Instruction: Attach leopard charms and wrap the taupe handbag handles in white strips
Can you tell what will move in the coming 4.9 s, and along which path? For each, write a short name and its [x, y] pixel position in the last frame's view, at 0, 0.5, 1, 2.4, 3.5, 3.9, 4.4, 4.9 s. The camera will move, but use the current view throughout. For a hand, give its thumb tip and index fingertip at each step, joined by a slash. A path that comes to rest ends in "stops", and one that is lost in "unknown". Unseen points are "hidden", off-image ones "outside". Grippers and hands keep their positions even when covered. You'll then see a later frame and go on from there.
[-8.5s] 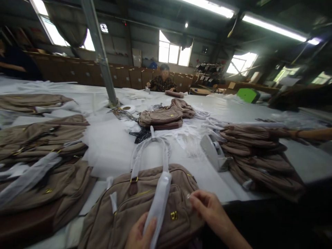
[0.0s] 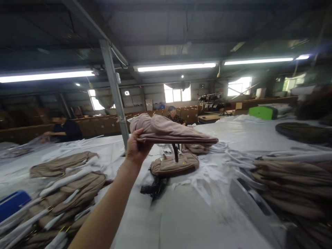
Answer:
taupe handbag: [169, 131] outside outside outside outside outside outside outside

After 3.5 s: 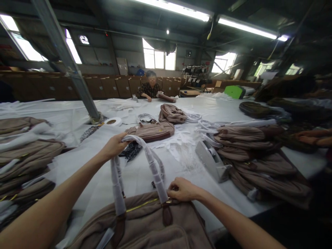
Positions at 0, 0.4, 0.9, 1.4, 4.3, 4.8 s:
taupe handbag: [143, 227] [143, 228] [145, 235] [147, 232] [136, 243] [136, 243]
leopard print charm: [176, 198] [176, 198] [176, 198] [159, 233] hidden hidden
left hand: [132, 142]/[130, 144] [133, 148]/[131, 150] [136, 159]/[134, 151] [166, 228]/[164, 227] [200, 194]/[201, 204] unknown
right hand: [169, 193]/[169, 196] [171, 196]/[169, 196] [183, 209]/[174, 210] [168, 198]/[162, 199] [201, 209]/[201, 214] unknown

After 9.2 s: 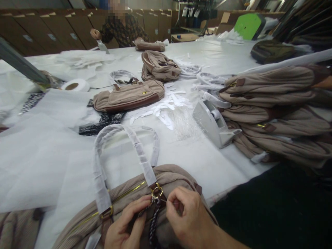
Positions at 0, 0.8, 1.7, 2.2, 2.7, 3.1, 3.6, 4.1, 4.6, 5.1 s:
leopard print charm: [137, 221] [137, 217] [139, 219] [139, 219] [143, 221] [142, 212] [147, 215] [145, 216] [158, 219] [154, 218]
left hand: [145, 212]/[150, 204] [139, 214]/[148, 205] unknown
right hand: [172, 204]/[170, 210] [172, 205]/[170, 209] [172, 208]/[171, 213] [173, 208]/[171, 213] [168, 201]/[165, 208] [167, 199]/[164, 206] [166, 201]/[164, 207] [164, 199]/[161, 208] [168, 199]/[159, 188] [179, 195]/[174, 182]

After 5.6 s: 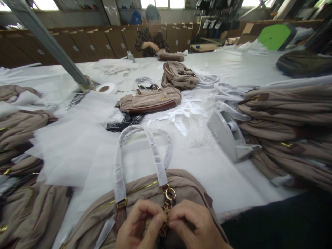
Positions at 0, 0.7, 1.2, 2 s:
leopard print charm: [165, 220] [175, 217] [172, 217] [174, 214]
right hand: [172, 221]/[169, 225] [182, 196]/[176, 199] [175, 196]/[170, 200] [172, 191]/[171, 195]

